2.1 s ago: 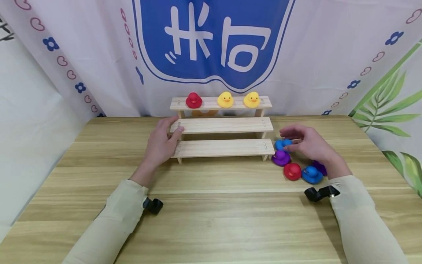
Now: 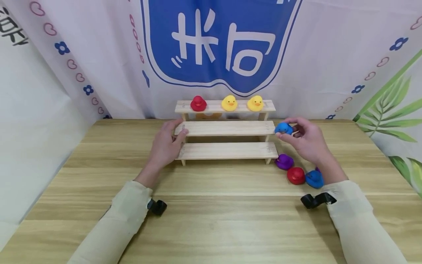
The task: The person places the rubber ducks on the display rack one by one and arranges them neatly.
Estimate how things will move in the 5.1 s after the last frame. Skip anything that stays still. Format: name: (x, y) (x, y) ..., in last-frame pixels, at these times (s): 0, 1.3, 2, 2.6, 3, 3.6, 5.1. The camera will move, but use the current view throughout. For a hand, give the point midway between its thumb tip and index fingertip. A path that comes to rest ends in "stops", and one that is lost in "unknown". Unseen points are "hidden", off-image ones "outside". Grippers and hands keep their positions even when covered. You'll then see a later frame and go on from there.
blue rubber duck: (284, 130) (236, 128) (218, 127) (208, 127) (203, 125) stops
right hand: (273, 129) (227, 127) (209, 126) (199, 125) (194, 123) (192, 124) (229, 131)

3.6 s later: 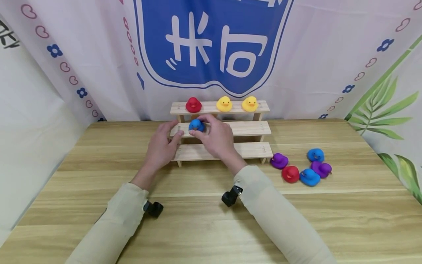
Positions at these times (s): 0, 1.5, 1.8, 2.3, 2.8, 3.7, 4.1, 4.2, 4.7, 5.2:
right hand: (188, 125) (224, 132) (236, 131) (252, 129) (261, 133) (268, 147) (268, 150) (268, 151) (267, 158) (266, 158)

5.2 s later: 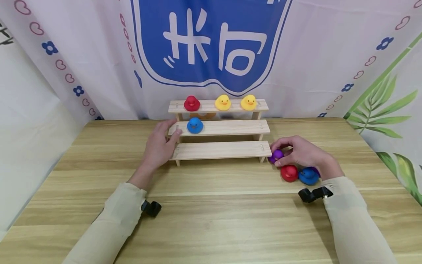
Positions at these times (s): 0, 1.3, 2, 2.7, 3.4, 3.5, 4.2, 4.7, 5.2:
purple rubber duck: (276, 156) (274, 133) (256, 128) (242, 127) (235, 127) (233, 126) (226, 125) stops
right hand: (265, 157) (265, 133) (248, 126) (236, 125) (229, 126) (228, 125) (220, 123) (221, 125) (222, 126)

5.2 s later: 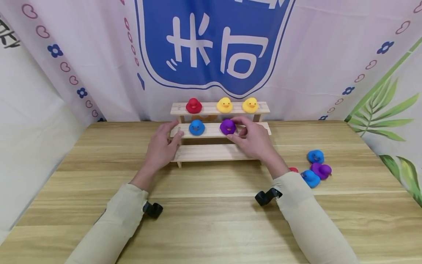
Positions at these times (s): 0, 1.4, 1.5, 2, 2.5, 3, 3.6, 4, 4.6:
blue rubber duck: (315, 157) (315, 157) (315, 157) (315, 157) (315, 157) (315, 157) (317, 154) (317, 153) (315, 145)
right hand: (224, 128) (273, 124) (279, 124) (302, 126) (310, 134) (310, 148) (305, 151) (305, 152) (303, 144)

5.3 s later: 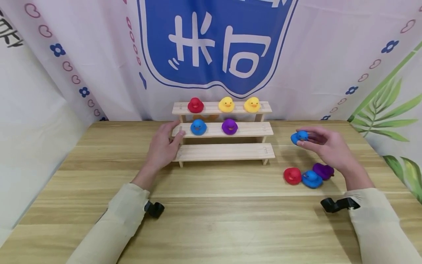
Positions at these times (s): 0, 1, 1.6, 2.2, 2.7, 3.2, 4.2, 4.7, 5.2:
blue rubber duck: (299, 138) (267, 127) (255, 126) stops
right hand: (290, 136) (260, 125) (248, 123) (248, 126) (248, 127) (249, 127) (274, 127) (301, 136) (313, 153)

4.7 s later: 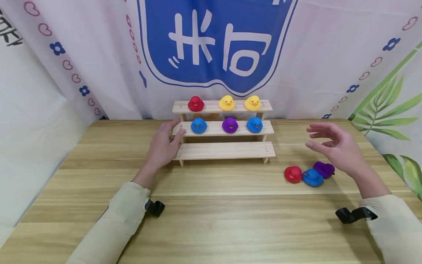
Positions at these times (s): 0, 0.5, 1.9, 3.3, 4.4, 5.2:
purple rubber duck: (324, 169) (324, 169) (323, 165) (276, 138) (215, 148) (203, 149)
right hand: (302, 134) (313, 151) (316, 164) (269, 138) (209, 149) (193, 149)

